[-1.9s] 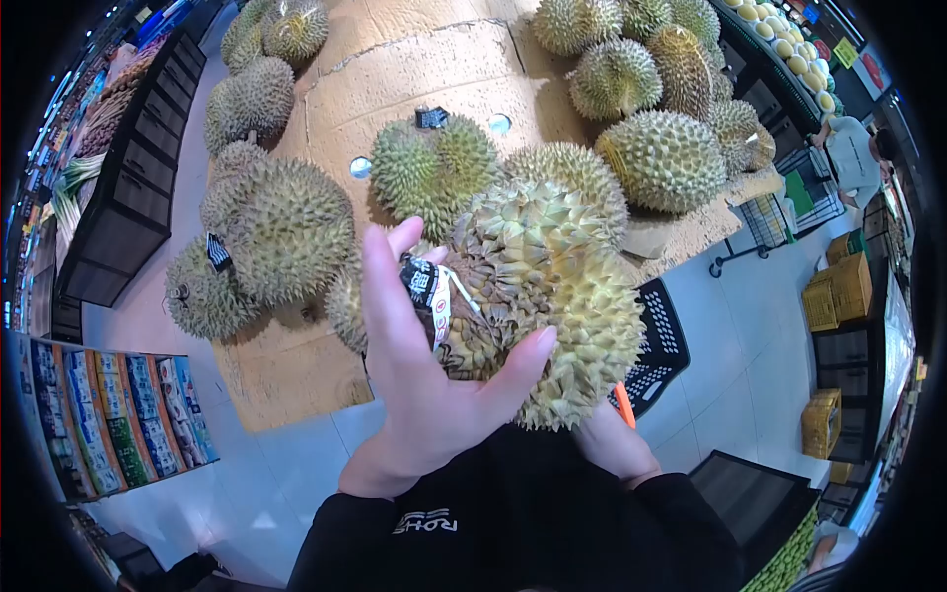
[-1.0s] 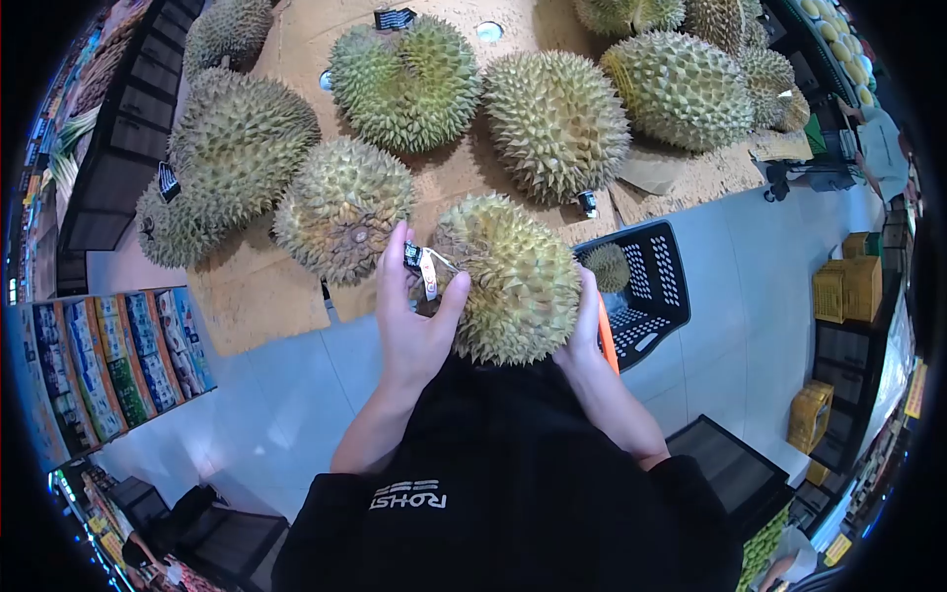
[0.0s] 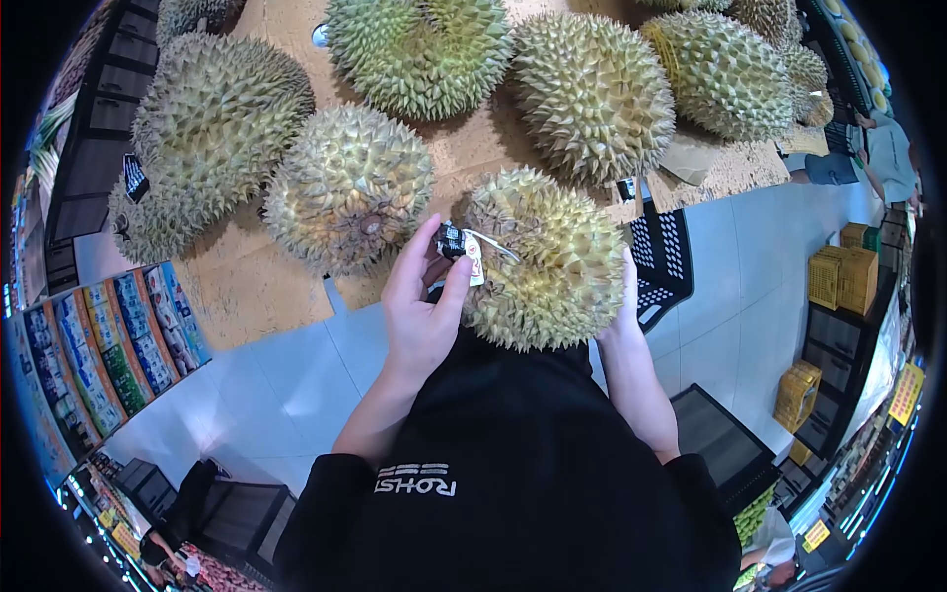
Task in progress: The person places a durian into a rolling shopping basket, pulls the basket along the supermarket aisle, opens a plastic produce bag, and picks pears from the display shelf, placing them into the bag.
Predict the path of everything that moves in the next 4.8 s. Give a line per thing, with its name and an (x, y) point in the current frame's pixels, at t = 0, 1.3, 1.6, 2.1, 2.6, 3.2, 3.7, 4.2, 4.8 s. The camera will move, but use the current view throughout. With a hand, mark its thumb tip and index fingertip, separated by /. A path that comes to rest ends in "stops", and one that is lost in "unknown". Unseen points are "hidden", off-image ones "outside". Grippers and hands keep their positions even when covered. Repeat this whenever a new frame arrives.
yellow-green durian with stem tag: (539, 259) (539, 263) (541, 263) (538, 258) (536, 262) (541, 265) (605, 324) (620, 397) (552, 448)
left hand: (460, 264)/(434, 215) (490, 291)/(460, 235) (489, 284)/(461, 237) (479, 270)/(461, 230) (487, 276)/(470, 236) (460, 267)/(461, 241) (559, 388)/(506, 306) (541, 455)/(495, 355) (492, 480)/(472, 413)
right hand: (622, 242)/(583, 230) (613, 235)/(585, 232) (615, 236)/(588, 232) (630, 243)/(585, 229) (615, 253)/(585, 235) (622, 250)/(592, 227) (670, 310)/(638, 272) (708, 417)/(689, 348) (612, 444)/(602, 417)

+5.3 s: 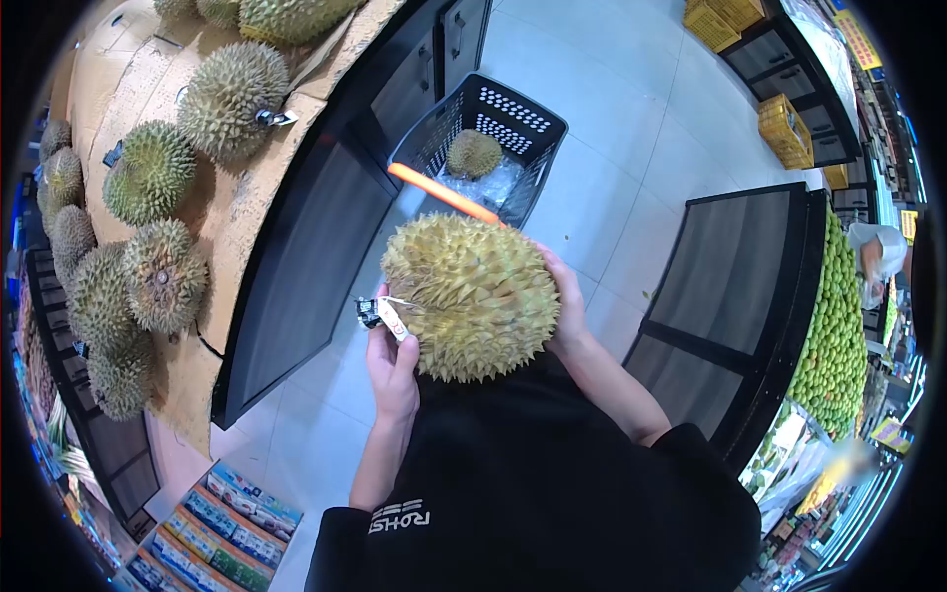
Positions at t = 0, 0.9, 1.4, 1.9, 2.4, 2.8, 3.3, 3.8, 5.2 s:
yellow-green durian with stem tag: (469, 297) (595, 145) (547, 116) (517, 120) (512, 141) (510, 148) (510, 151) (508, 143) (532, 109)
black rolling basket with orange handle: (482, 160) (482, 160) (482, 160) (482, 160) (482, 160) (482, 160) (482, 160) (482, 160) (494, 102)
left hand: (414, 334)/(386, 289) (562, 174)/(542, 169) (527, 139)/(517, 143) (501, 141)/(500, 147) (497, 159)/(504, 160) (495, 166)/(502, 169) (497, 167)/(502, 170) (500, 166)/(504, 172) (466, 168)/(446, 175)

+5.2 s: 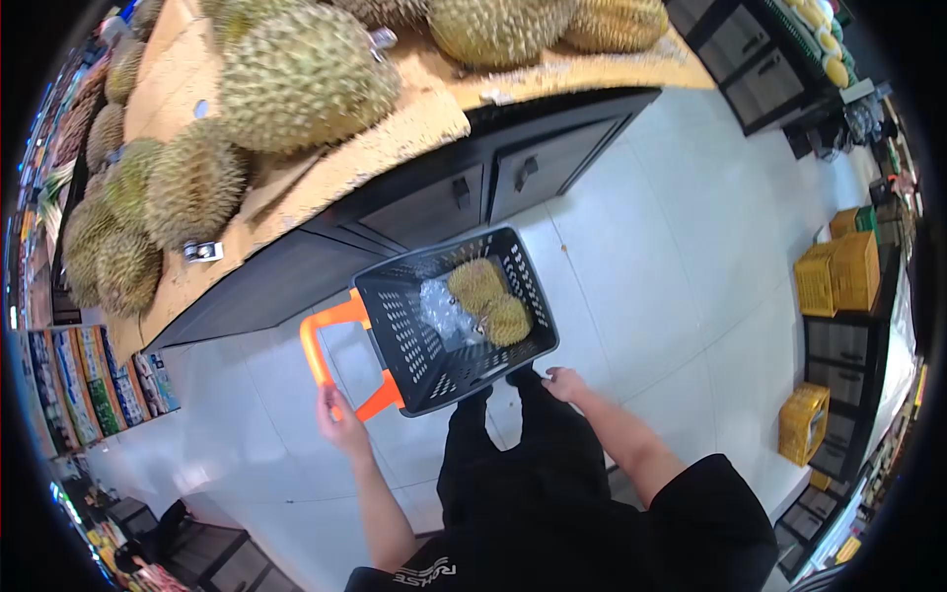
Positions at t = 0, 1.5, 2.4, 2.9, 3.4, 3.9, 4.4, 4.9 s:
black rolling basket with orange handle: (451, 318) (434, 344) (494, 311) (543, 293) (573, 279) (581, 256) (592, 242) (608, 234)
left hand: (340, 391)/(324, 380) (341, 373)/(350, 378) (401, 345)/(403, 345) (445, 331)/(438, 335) (493, 314)/(478, 309) (513, 257)/(510, 252) (550, 261)/(535, 259) (574, 258)/(551, 252)
right hand: (543, 382)/(549, 371) (465, 385)/(470, 374) (425, 402)/(424, 379) (453, 386)/(450, 349) (484, 356)/(491, 325) (508, 335)/(510, 316) (535, 308)/(541, 301) (553, 296)/(560, 297)

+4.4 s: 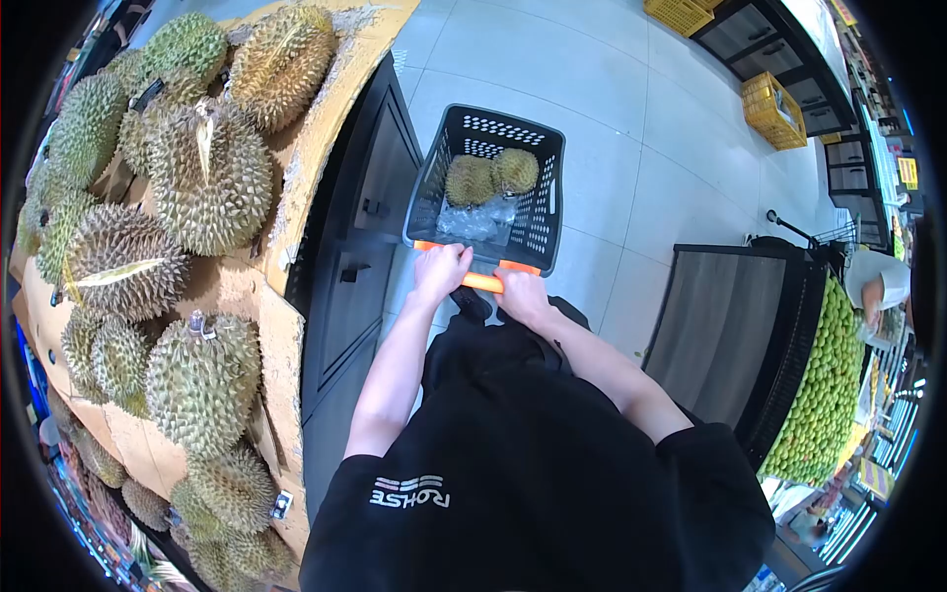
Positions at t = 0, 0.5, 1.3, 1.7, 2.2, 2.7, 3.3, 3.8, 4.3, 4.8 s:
black rolling basket with orange handle: (485, 192) (491, 171) (523, 92) (518, 61) (500, 20) outside outside outside outside outside
left hand: (470, 250)/(460, 256) (485, 229)/(465, 238) (503, 137)/(484, 153) (496, 104)/(487, 114) (494, 52)/(490, 65) (492, 16)/(488, 27) outside outside outside outside
right hand: (498, 287)/(497, 278) (500, 266)/(506, 260) (519, 178)/(527, 177) (525, 136)/(531, 132) (527, 79)/(529, 76) (525, 35)/(525, 34) outside outside outside outside

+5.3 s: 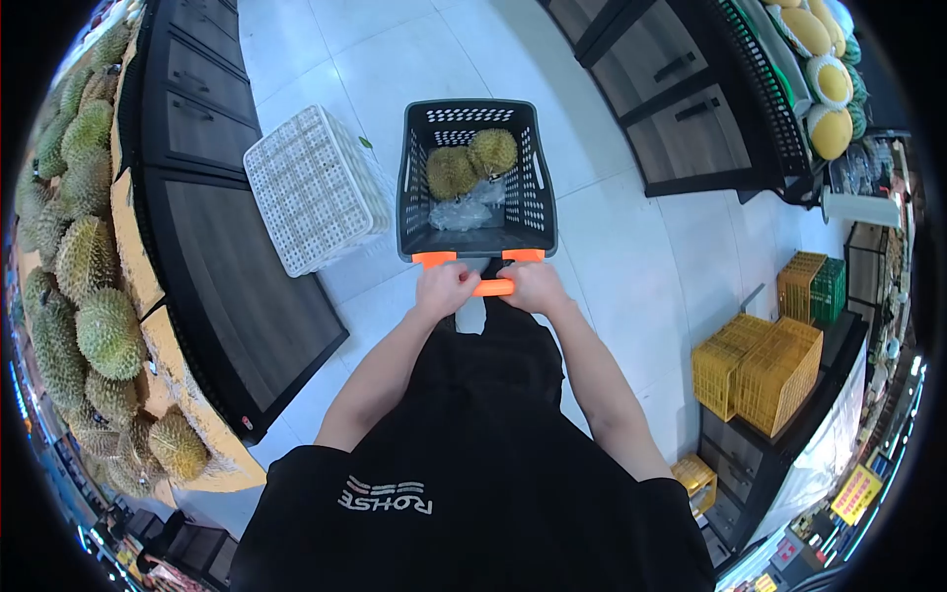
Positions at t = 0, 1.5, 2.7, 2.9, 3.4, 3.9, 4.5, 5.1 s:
black rolling basket with orange handle: (475, 182) (398, 26) outside outside outside outside outside outside
left hand: (475, 275)/(463, 283) (437, 69)/(432, 84) outside/(354, 1) outside outside outside outside outside
right hand: (503, 291)/(504, 279) (470, 70)/(466, 61) outside outside outside outside outside outside

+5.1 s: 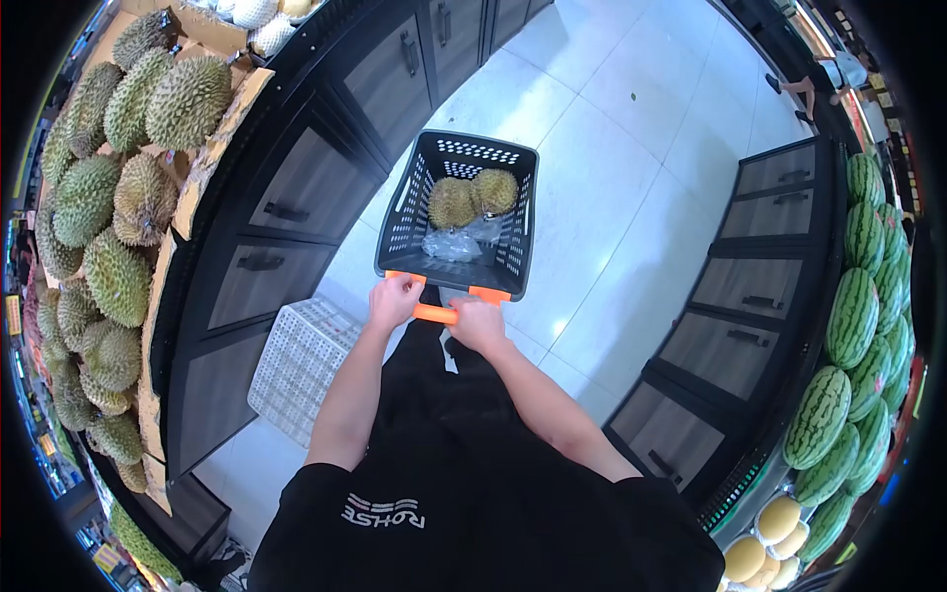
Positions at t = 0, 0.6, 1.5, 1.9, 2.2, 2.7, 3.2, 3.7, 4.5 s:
black rolling basket with orange handle: (460, 215) (463, 142) (497, 65) (519, 52) (520, 47) (513, 31) (512, 18) (524, 14) (552, 9)
left hand: (417, 283)/(410, 288) (433, 196)/(427, 202) (462, 99)/(454, 107) (473, 79)/(462, 89) (467, 72)/(460, 81) (478, 55)/(473, 63) (493, 42)/(488, 50) (497, 35)/(489, 45) (507, 22)/(499, 28)
right hand: (450, 319)/(455, 311) (457, 236)/(463, 230) (483, 134)/(486, 133) (490, 112)/(494, 112) (495, 104)/(498, 103) (498, 81)/(500, 80) (508, 70)/(512, 69) (515, 63)/(520, 63) (522, 35)/(524, 41)

